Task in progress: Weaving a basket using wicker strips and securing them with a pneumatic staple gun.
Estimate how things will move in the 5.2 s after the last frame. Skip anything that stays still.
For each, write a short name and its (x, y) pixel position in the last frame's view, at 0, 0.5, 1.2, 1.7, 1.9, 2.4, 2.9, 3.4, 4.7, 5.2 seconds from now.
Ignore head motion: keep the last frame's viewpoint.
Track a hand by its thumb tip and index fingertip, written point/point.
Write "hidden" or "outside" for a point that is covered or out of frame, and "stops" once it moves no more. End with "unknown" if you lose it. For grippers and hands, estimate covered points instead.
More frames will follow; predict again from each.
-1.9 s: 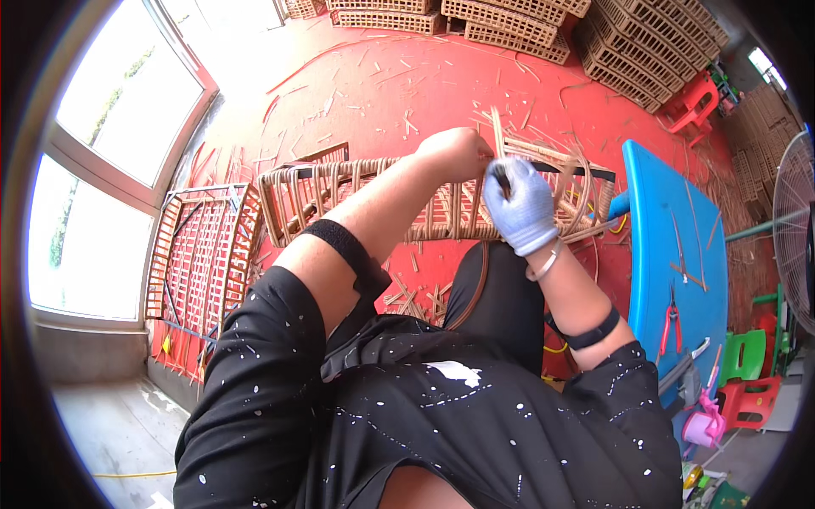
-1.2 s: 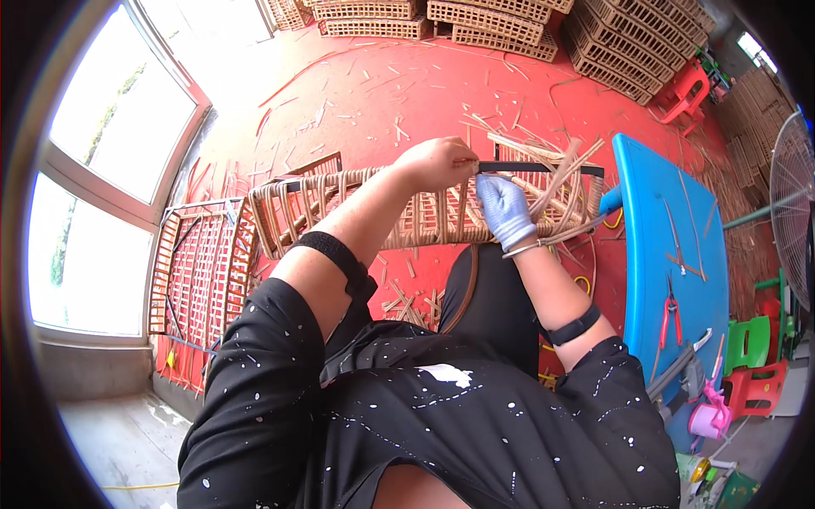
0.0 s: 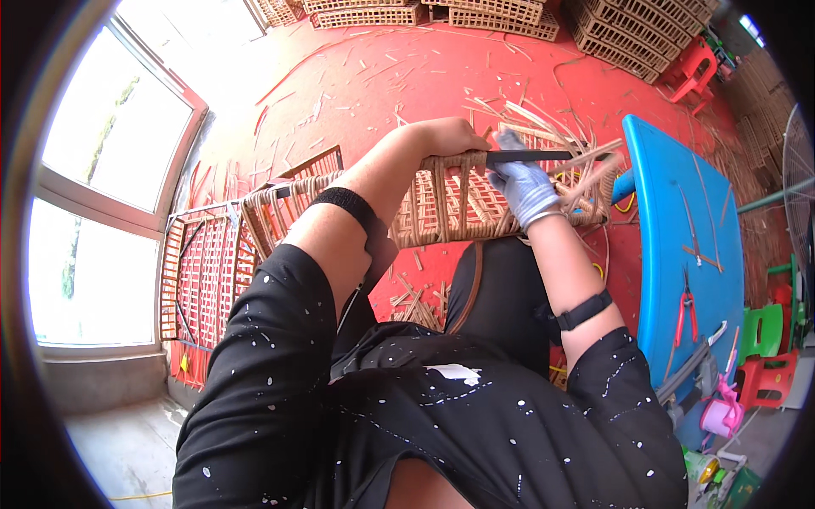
woven wicker basket with black frame: (433, 200) (429, 198) (435, 202) (445, 195) (462, 194) (451, 193) (440, 199) (438, 203) (433, 198) (434, 197)
grey pneumatic staple gun: (697, 372) (697, 372) (697, 372) (697, 372) (697, 372) (688, 388) (685, 382) (704, 353) (520, 199) (526, 199)
short wicker strip: (486, 137) (481, 158) (496, 155) (486, 143) (483, 144) (489, 145) (497, 143) (500, 143) (508, 145) (510, 143)
left hand: (492, 148)/(478, 169) (488, 142)/(469, 156) (488, 163)/(480, 154) (494, 146)/(478, 157) (487, 139)/(475, 153) (494, 143)/(469, 156) (500, 143)/(486, 155) (501, 142)/(485, 153) (506, 149)/(494, 154) (507, 146)/(493, 151)
right hand: (495, 153)/(498, 134) (482, 170)/(481, 174) (503, 163)/(498, 176) (674, 273)/(663, 283) (715, 322)/(707, 335) (701, 383)/(687, 405) (708, 372)/(696, 372) (739, 318)/(735, 305) (549, 226)/(561, 222) (549, 228)/(558, 217)

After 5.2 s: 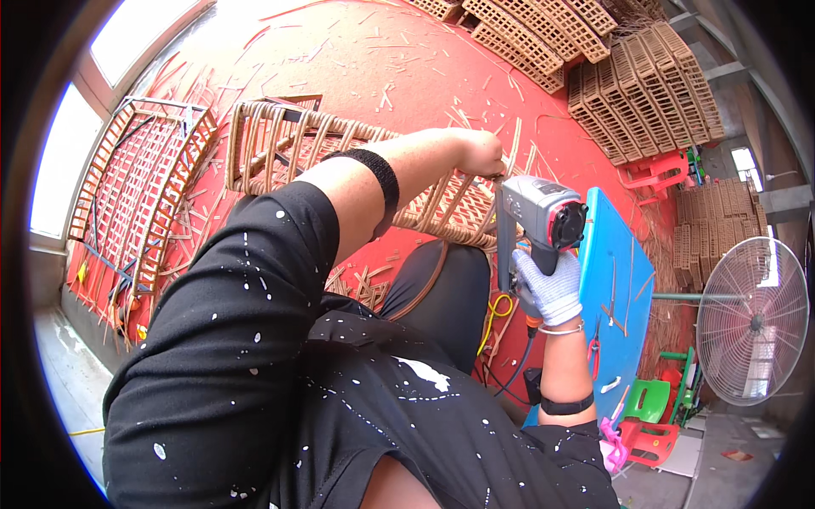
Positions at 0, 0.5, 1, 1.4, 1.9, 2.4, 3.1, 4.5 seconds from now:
woven wicker basket with black frame: (410, 186) (411, 186) (409, 185) (430, 191) (423, 195) (436, 200) (401, 188) (399, 183)
grey pneumatic staple gun: (537, 227) (538, 227) (548, 246) (612, 352) (581, 420) (563, 404) stops
red-handled cutters: (595, 351) (595, 351) (595, 351) (595, 351) (595, 351) (595, 351) (616, 319) (539, 214)
left hand: (499, 170)/(481, 168) (501, 170)/(482, 171) (502, 167)/(480, 170) (487, 182)/(473, 160) (429, 159)/(432, 143) (458, 165)/(467, 152) (473, 165)/(484, 163) (471, 161)/(486, 158)
right hand: (516, 254)/(525, 247) (515, 254)/(523, 252) (524, 265)/(530, 267) (603, 349)/(600, 347) (593, 421)/(582, 417) (597, 373)/(611, 379) (601, 325)/(618, 316) (525, 226)/(541, 209)

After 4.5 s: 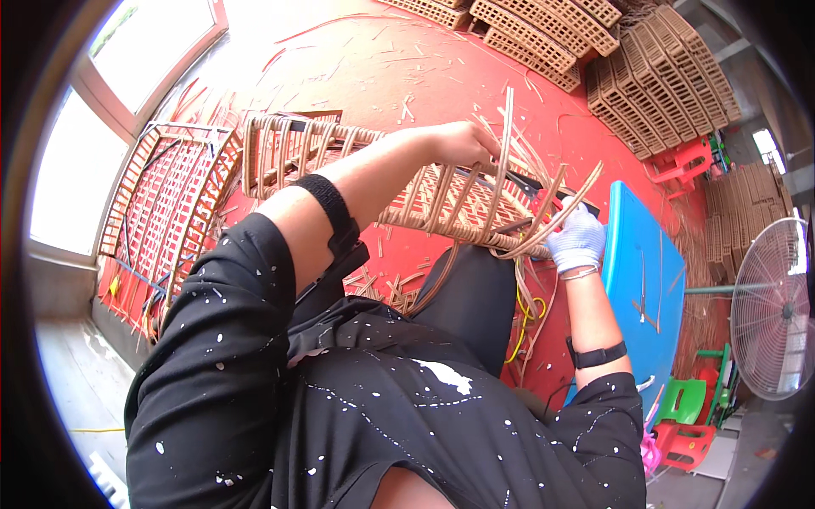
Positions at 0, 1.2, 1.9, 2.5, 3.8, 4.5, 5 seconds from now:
woven wicker basket with black frame: (420, 188) (376, 188) (364, 193) (357, 197) (364, 190) (367, 190) (370, 144)
red-handled cutters: (560, 210) (645, 340) (622, 358) stops
long wicker strip: (560, 219) (560, 219) (534, 230) (512, 240) (513, 72) (439, 140) (516, 108)
left hand: (487, 162)/(503, 158) (417, 134)/(386, 143) (421, 134)/(395, 148) (419, 139)/(386, 151) (416, 140)/(385, 152) (411, 141)/(381, 150) (421, 86)/(400, 94)
right hand: (549, 223)/(562, 206) (631, 344)/(652, 345) (416, 286)/(408, 259) (485, 256)/(485, 251) (464, 134)/(464, 140) (435, 136)/(451, 157) (414, 279)/(418, 266)

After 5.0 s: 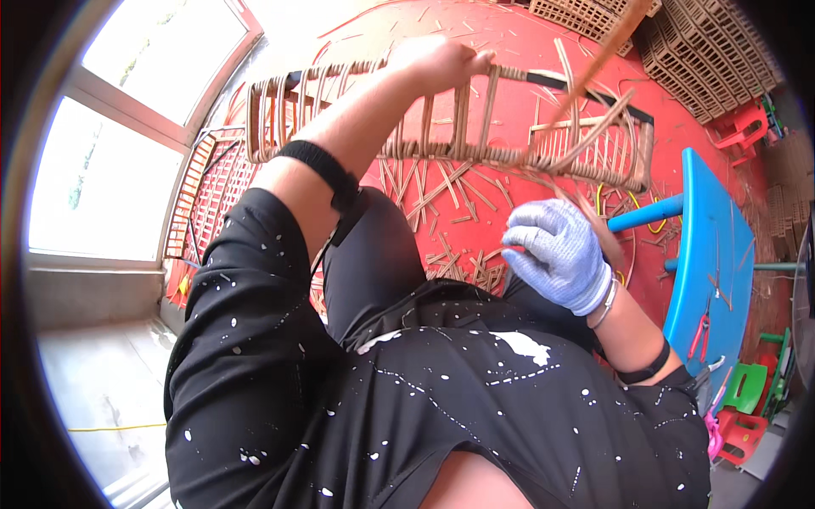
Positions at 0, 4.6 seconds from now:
right hand: (513, 253)/(517, 240) (458, 212)/(461, 207)

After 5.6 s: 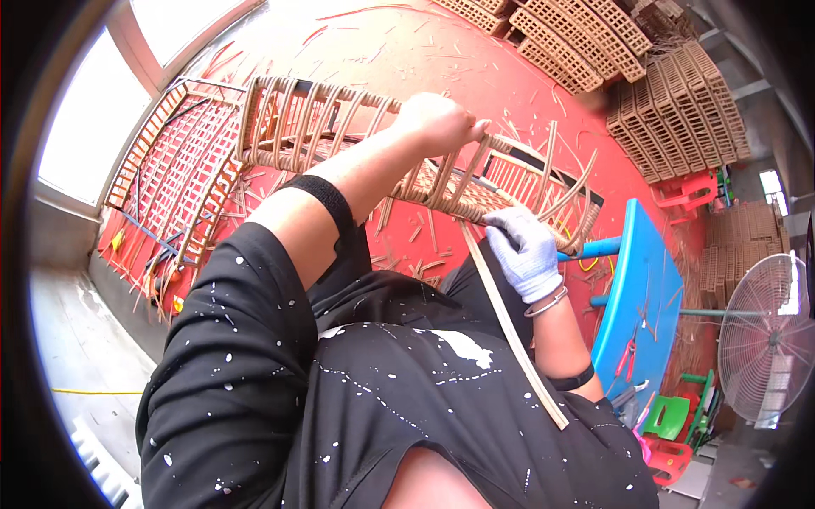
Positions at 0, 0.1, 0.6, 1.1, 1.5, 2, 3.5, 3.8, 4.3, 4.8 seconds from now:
long wicker strip: (507, 324) (509, 327) (539, 325) (575, 168) (517, 90) (501, 151) (491, 158) (490, 154) (495, 156) (505, 146)
left hand: (483, 127)/(456, 132) (483, 128)/(460, 132) (486, 127)/(456, 132) (481, 129)/(457, 131) (482, 128)/(457, 133) (504, 162)/(504, 144) (489, 175)/(473, 174) (490, 168)/(477, 171) (496, 159)/(480, 161) (498, 161)/(488, 157)
right hand: (493, 230)/(490, 221) (489, 228)/(485, 215) (482, 221)/(481, 214) (511, 170)/(513, 168) (500, 124)/(513, 140) (488, 151)/(498, 157) (490, 159)/(475, 172) (485, 162)/(475, 179) (498, 168)/(499, 190) (505, 117)/(514, 126)

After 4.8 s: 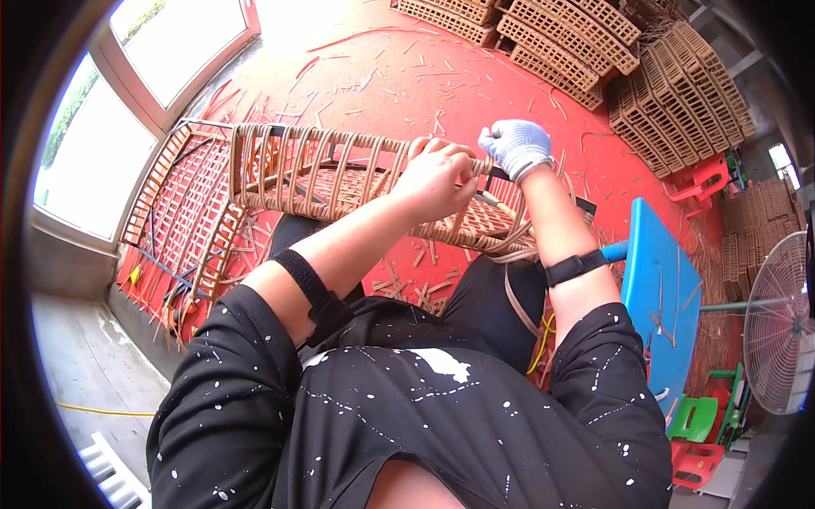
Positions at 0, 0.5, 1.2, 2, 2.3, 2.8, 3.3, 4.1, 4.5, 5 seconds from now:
woven wicker basket with black frame: (410, 188) (414, 196) (413, 191) (412, 192) (415, 193) (415, 197) (422, 198) (425, 198) (437, 202) (433, 198)
grey pneumatic staple gun: (647, 419) (647, 419) (647, 419) (647, 419) (647, 419) (647, 419) (647, 419) (647, 419) (647, 419) (624, 423)
long wicker strip: (484, 163) (491, 161) (484, 179) (494, 160) (490, 167) (501, 169) (490, 180) (506, 175) (497, 172) (507, 171)
left hand: (475, 180)/(465, 177) (485, 176)/(480, 166) (488, 173)/(482, 167) (489, 172)/(479, 168) (490, 183)/(494, 168) (485, 181)/(485, 171) (484, 179)/(491, 168) (488, 175)/(479, 167) (504, 166)/(478, 172) (509, 168)/(486, 175)
right hand: (483, 133)/(495, 140) (488, 126)/(497, 133) (485, 178)/(478, 190) (494, 145)/(502, 154) (483, 166)/(488, 168) (497, 181)/(498, 180) (496, 180)/(488, 196) (515, 179)/(502, 189) (591, 283)/(580, 296) (641, 401)/(633, 411)

